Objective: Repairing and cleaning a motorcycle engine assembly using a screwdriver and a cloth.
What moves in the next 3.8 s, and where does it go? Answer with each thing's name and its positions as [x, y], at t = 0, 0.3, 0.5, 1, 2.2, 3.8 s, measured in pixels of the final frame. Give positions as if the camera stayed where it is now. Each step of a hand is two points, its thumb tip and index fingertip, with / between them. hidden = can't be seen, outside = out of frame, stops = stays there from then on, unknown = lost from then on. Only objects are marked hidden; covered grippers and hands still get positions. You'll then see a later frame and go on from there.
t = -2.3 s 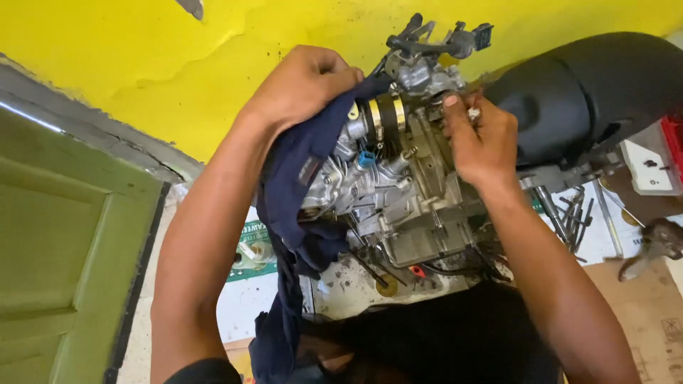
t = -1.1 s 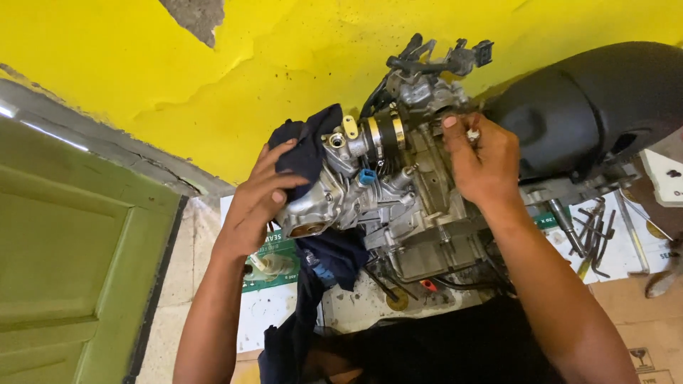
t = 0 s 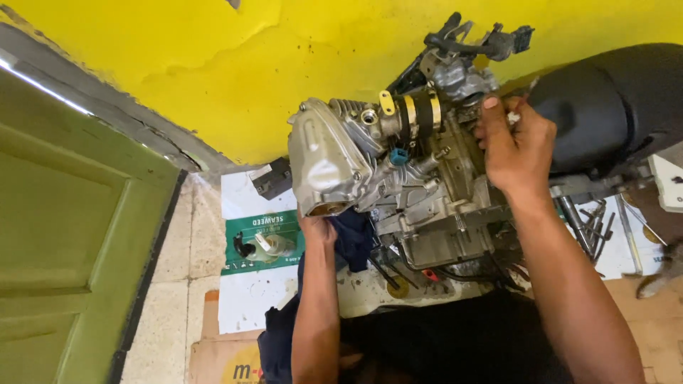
dark navy cloth: [350, 237] [280, 157] [281, 137] [285, 131] [294, 139] [329, 121]
screwdriver with clear handle and red shaft: [513, 117] [513, 118] [507, 120] [504, 121] [507, 114] [512, 165]
left hand: [317, 205]/[314, 189] [321, 188]/[326, 173] [323, 169]/[332, 157] [325, 115]/[335, 118] [318, 94]/[304, 91] [335, 130]/[325, 130]
right hand: [492, 104]/[486, 124] [492, 104]/[482, 125] [488, 105]/[482, 129] [485, 103]/[480, 128] [487, 100]/[479, 127] [485, 168]/[482, 155]

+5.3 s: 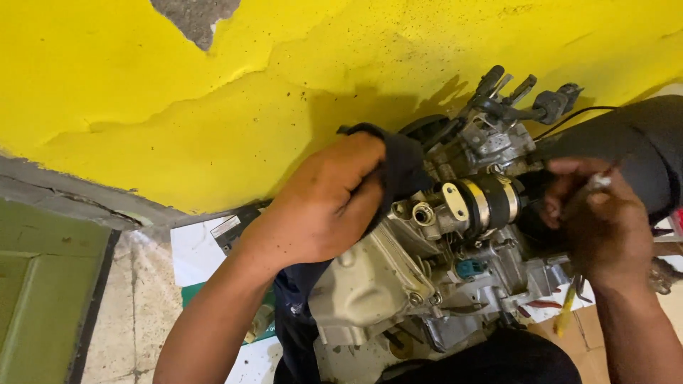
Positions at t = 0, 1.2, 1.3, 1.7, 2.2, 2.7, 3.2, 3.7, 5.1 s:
dark navy cloth: [397, 171] [401, 203] [400, 204] [404, 212] [402, 207] [400, 196] [400, 198] [387, 243] [400, 195]
screwdriver with clear handle and red shaft: [596, 185] [506, 265] [499, 261] [496, 281] [503, 286] [485, 269] [481, 257] [562, 267] [597, 253]
left hand: [375, 176]/[365, 190] [418, 226]/[417, 215] [422, 224]/[408, 221] [438, 234]/[414, 231] [438, 223]/[426, 231] [432, 212]/[411, 219] [440, 212]/[425, 226] [438, 200]/[436, 204] [422, 209]/[407, 217]
right hand: [591, 199]/[557, 167] [510, 304]/[513, 278] [504, 292]/[507, 275] [491, 313]/[499, 289] [501, 306]/[516, 304] [478, 290]/[490, 278] [482, 281]/[492, 269] [522, 298]/[519, 238] [536, 273]/[526, 238]

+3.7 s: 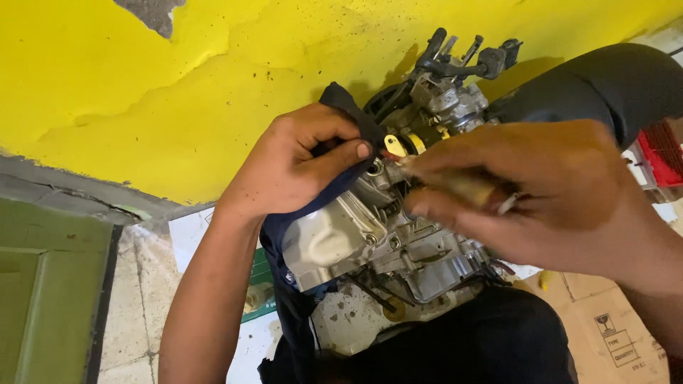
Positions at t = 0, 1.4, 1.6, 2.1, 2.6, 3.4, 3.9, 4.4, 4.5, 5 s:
dark navy cloth: [331, 190] [341, 149] [348, 147] [344, 151] [348, 148] [345, 178] [353, 146] [349, 140] [350, 137] [347, 152]
screwdriver with clear handle and red shaft: [454, 183] [478, 168] [449, 169] [468, 179] [392, 117] [467, 185] [417, 74] [480, 100] [477, 125] [443, 176]
left hand: [369, 148]/[370, 153] [361, 159]/[349, 168] [355, 161]/[362, 171] [369, 160]/[366, 163] [373, 177]/[373, 171] [365, 147]/[345, 161] [365, 162]/[374, 153] [352, 148]/[356, 147] [357, 150]/[366, 144] [356, 171]/[350, 163]
right hand: [424, 213]/[422, 166] [435, 192]/[427, 165] [412, 191]/[401, 165] [437, 190]/[426, 169] [366, 101]/[397, 128] [426, 187]/[410, 181] [376, 116]/[398, 148] [410, 122]/[409, 144] [416, 147]/[411, 157] [412, 205]/[403, 171]

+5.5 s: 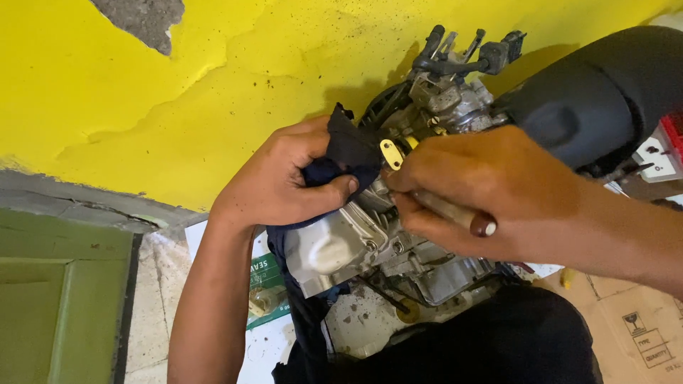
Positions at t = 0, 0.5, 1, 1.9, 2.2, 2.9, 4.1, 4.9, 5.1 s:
dark navy cloth: [339, 165] [340, 159] [330, 175] [352, 173] [348, 163] [349, 159] [325, 198] [323, 204] [334, 167]
screwdriver with clear handle and red shaft: [438, 206] [445, 144] [476, 161] [447, 185] [452, 206] [405, 48] [428, 102] [439, 102] [410, 75]
left hand: [352, 181]/[364, 171] [354, 170]/[358, 172] [327, 148]/[335, 153] [341, 203]/[357, 198] [368, 185]/[353, 190] [352, 175]/[327, 178] [361, 170]/[371, 159] [365, 178]/[366, 158] [368, 183]/[365, 160]
right hand: [409, 218]/[394, 193] [404, 184]/[390, 176] [443, 187]/[436, 153] [418, 216]/[414, 191] [418, 223]/[419, 204] [384, 122]/[405, 116] [376, 134]/[398, 139] [378, 130]/[418, 140] [371, 130]/[404, 127]

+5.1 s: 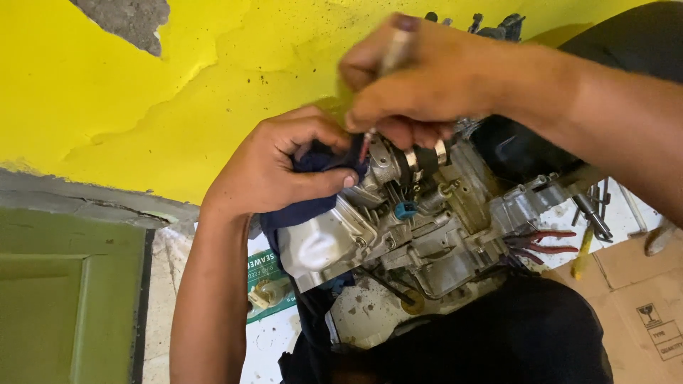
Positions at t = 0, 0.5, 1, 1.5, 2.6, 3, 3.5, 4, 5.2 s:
dark navy cloth: [318, 162] [296, 213] [292, 222] [330, 165] [318, 206] [329, 211] [321, 225] [317, 224] [335, 168]
screwdriver with clear handle and red shaft: [390, 66] [352, 218] [616, 121] [518, 116] [438, 81] [471, 96] [354, 73] [455, 91] [440, 90]
left hand: [353, 178]/[349, 154] [345, 178]/[350, 160] [350, 165]/[324, 169] [364, 172]/[351, 180] [360, 145]/[364, 147] [373, 147]/[380, 147] [366, 154]/[377, 151] [365, 149]/[375, 145] [363, 165]/[358, 161]
right hand: [353, 124]/[385, 120] [358, 200]/[324, 184] [627, 104]/[634, 144] [481, 88]/[493, 101] [405, 57]/[423, 89] [408, 102]/[434, 134] [356, 103]/[382, 110] [394, 90]/[439, 128] [390, 83]/[406, 111]

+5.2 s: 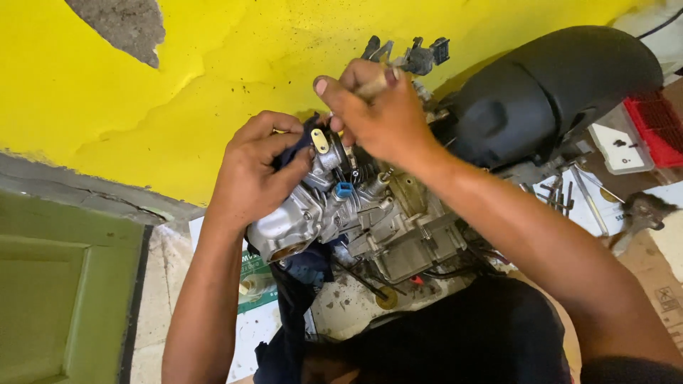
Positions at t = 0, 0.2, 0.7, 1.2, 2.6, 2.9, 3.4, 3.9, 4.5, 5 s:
dark navy cloth: [290, 151] [291, 151] [280, 176] [264, 145] [225, 160] [245, 156] [280, 160] [252, 127] [249, 135] [245, 134]
screwdriver with clear handle and red shaft: [365, 92] [377, 96] [383, 106] [385, 109] [389, 96] [377, 83] [364, 126] [367, 142] [324, 141] [365, 101]
left hand: [312, 150]/[309, 147] [312, 151]/[313, 143] [310, 163]/[321, 154] [236, 120]/[242, 121] [174, 165]/[177, 156] [205, 172]/[200, 174] [248, 181]/[262, 167] [238, 146]/[237, 141] [236, 151]/[236, 146] [242, 147]/[231, 137]
right hand: [326, 86]/[341, 108] [341, 81]/[351, 102] [350, 85]/[354, 101] [353, 86]/[358, 104] [366, 88]/[367, 106] [345, 79]/[378, 115] [373, 134]/[359, 108] [399, 126]/[392, 107] [304, 158]/[307, 152] [321, 146]/[329, 134]

